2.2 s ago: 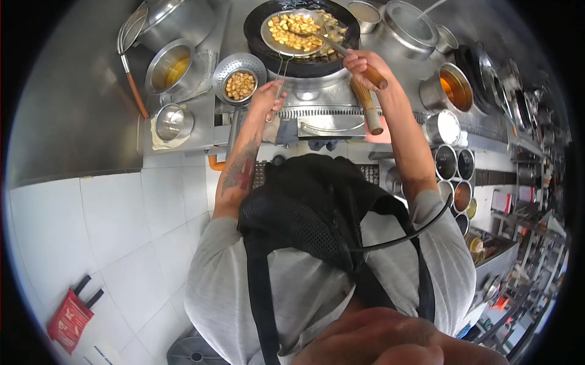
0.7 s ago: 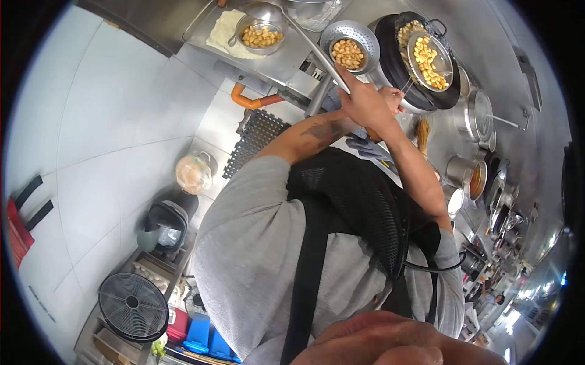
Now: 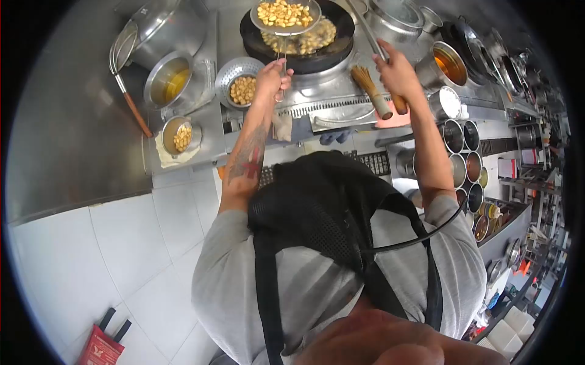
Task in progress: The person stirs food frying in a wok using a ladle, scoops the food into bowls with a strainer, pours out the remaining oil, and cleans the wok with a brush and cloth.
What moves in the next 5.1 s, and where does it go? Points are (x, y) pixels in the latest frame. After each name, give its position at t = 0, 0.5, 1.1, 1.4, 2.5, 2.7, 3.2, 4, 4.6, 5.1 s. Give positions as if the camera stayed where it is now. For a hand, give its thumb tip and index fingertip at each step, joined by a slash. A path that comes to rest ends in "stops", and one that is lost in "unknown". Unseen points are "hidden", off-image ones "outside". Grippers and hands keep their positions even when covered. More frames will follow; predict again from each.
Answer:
wire mesh strainer: (285, 14) (283, 30) (268, 40) (270, 38) (289, 23) (313, 25) (307, 18) (289, 27) (300, 29) (298, 31)
steel ladle with wooden handle: (366, 29) (317, 36) (207, 113) (196, 137) (396, 53) (385, 48) (366, 29) (333, 43) (334, 43) (319, 44)
left hand: (280, 61)/(284, 60) (280, 78)/(284, 77) (279, 82)/(284, 78) (279, 81)/(287, 83) (257, 56)/(262, 57) (279, 59)/(285, 60) (290, 53)/(298, 53) (280, 79)/(286, 74) (282, 80)/(288, 76) (285, 80)/(292, 78)
right hand: (373, 57)/(380, 43) (326, 35)/(332, 37) (235, 101)/(229, 106) (216, 143)/(207, 130) (402, 85)/(402, 72) (391, 75)/(395, 60) (374, 60)/(377, 46) (346, 66)/(347, 45) (340, 46)/(348, 53) (336, 51)/(341, 56)

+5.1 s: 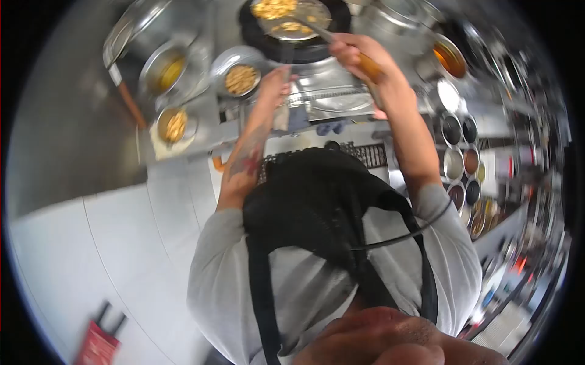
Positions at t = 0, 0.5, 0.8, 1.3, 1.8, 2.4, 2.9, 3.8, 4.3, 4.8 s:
wire mesh strainer: (297, 19) (276, 22) (278, 23) (260, 11) (287, 7) (312, 7) outside (296, 14) (277, 19) (270, 21)
steel ladle with wooden handle: (318, 30) (189, 113) (185, 125) (331, 31) (393, 46) (393, 46) (348, 6) (299, 33) (194, 89) (185, 112)
left hand: (282, 68)/(289, 66) (268, 75)/(267, 71) (289, 67)/(293, 70) (233, 41)/(239, 39) (261, 37)/(264, 37) (294, 40)/(298, 42) (289, 44)/(292, 43) (278, 65)/(283, 62) (277, 59)/(285, 57) (282, 63)/(286, 64)
right hand: (335, 37)/(340, 42) (210, 97)/(207, 104) (215, 127)/(199, 116) (343, 62)/(341, 39) (399, 80)/(398, 65) (402, 79)/(402, 65) (352, 33)/(356, 23) (308, 38)/(314, 43) (220, 84)/(214, 82) (212, 119)/(198, 105)

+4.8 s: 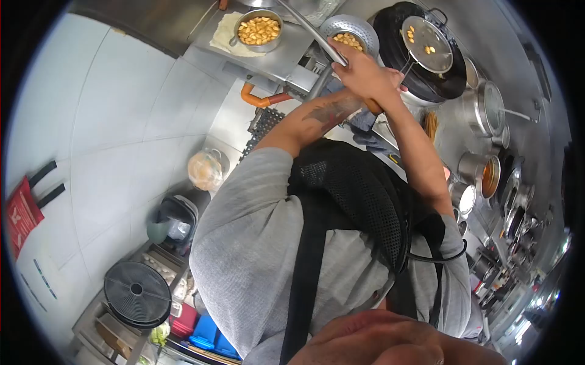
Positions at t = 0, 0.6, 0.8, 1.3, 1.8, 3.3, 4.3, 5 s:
wire mesh strainer: (427, 44) (427, 18) (437, 35) (449, 65) (465, 95) (449, 57) (431, 45) (454, 80)
steel ladle with wooden handle: (315, 35) (484, 139) (485, 157) (483, 164) (478, 180) (476, 151) (475, 159) (477, 157)
left hand: (403, 77)/(402, 79) (390, 25)/(389, 25) (400, 44)/(402, 44) (410, 68)/(412, 70) (425, 79)/(424, 86) (426, 70)/(428, 74) (391, 22)/(388, 24) (417, 72)/(421, 80)
right hand: (335, 66)/(332, 41) (468, 161)/(477, 146) (468, 180)/(477, 168) (463, 192)/(471, 181) (456, 193)/(467, 180) (462, 176)/(467, 167) (459, 183)/(464, 172) (463, 178)/(468, 169)

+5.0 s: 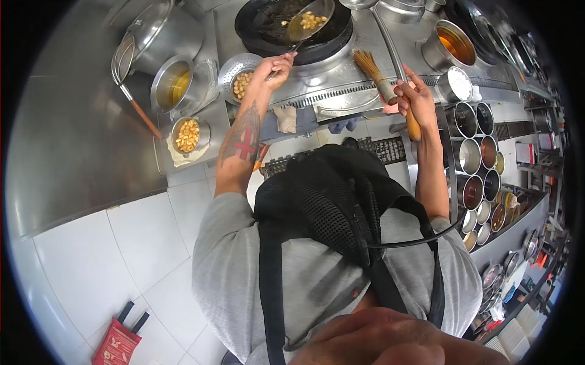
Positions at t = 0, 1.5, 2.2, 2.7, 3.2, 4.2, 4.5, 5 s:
wire mesh strainer: (310, 20) (290, 17) (288, 16) (270, 17) outside (173, 88) stops
steel ladle with wooden handle: (391, 48) (314, 34) (191, 134) (236, 48) (486, 84) (405, 71) (389, 70) (371, 67)
left hand: (282, 55)/(293, 53) (283, 62)/(287, 60) (285, 69)/(293, 66) (266, 69)/(273, 66) (367, 22)/(365, 13) (176, 131)/(187, 128) (190, 154)/(193, 152) (180, 151)/(179, 150)
right hand: (399, 82)/(401, 67) (325, 33)/(329, 37) (220, 135)/(205, 124) (285, 81)/(277, 60) (478, 118)/(477, 105) (410, 109)/(417, 96) (386, 95)/(397, 84) (200, 124)/(198, 117)

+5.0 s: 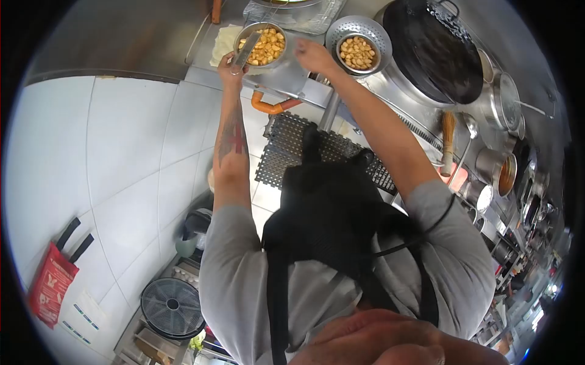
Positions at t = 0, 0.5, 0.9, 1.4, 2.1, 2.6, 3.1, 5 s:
steel ladle with wooden handle: (464, 155) (464, 155) (464, 155) (464, 155) (464, 155) (464, 155) (464, 155) (516, 141)
small steel bowl: (262, 47) (269, 48) (267, 50) (267, 50) (269, 53) (509, 145) (501, 224) hidden
shallow steel bowl of fried pieces: (357, 53) (357, 53) (356, 53) (311, 47) (268, 44) (513, 140) (506, 224) (498, 218)
left hand: (239, 55)/(237, 52) (239, 53)/(239, 49) (219, 72)/(240, 70) (236, 75)/(238, 71) (233, 43)/(240, 46) (519, 104)/(503, 98) (516, 214)/(508, 221) (415, 155)/(412, 156)
right hand: (295, 50)/(296, 40) (288, 36)/(288, 32) (365, 52)/(370, 49) (334, 44)/(338, 39) (297, 26)/(292, 38) (537, 172)/(517, 156) (520, 232)/(512, 225) (516, 148)/(512, 144)

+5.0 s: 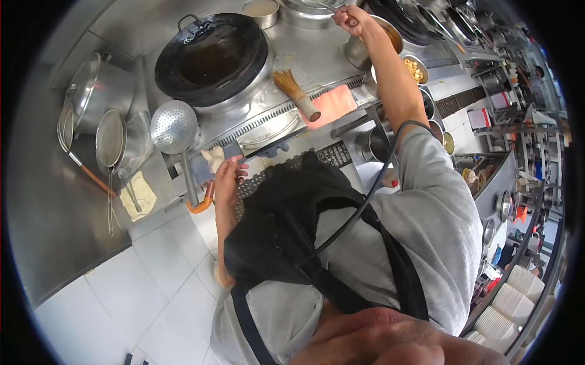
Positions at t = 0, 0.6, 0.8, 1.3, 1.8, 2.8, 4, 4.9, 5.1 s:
steel ladle with wooden handle: (329, 8) (362, 70) (392, 93) (449, 134) (457, 141) (435, 118) (349, 20) (313, 41) (256, 1)
small beige cloth: (213, 158) (213, 158) (213, 158) (213, 158) (213, 158) hidden (214, 152) (218, 95) (221, 93)
left hand: (233, 157)/(241, 157) (267, 138)/(274, 142) (275, 138)/(281, 142) (301, 139)/(305, 142) (312, 140)/(315, 143) (229, 138)/(223, 140) (209, 148)/(213, 142) (208, 83)/(216, 86) (213, 84)/(220, 85)
right hand: (339, 10)/(332, 14) (415, 85)/(399, 89) (436, 114)/(424, 117) (453, 141)/(445, 142) (455, 145)/(449, 144) (428, 150)/(434, 146) (355, 35)/(354, 40) (328, 75)/(331, 70) (274, 18)/(281, 19)

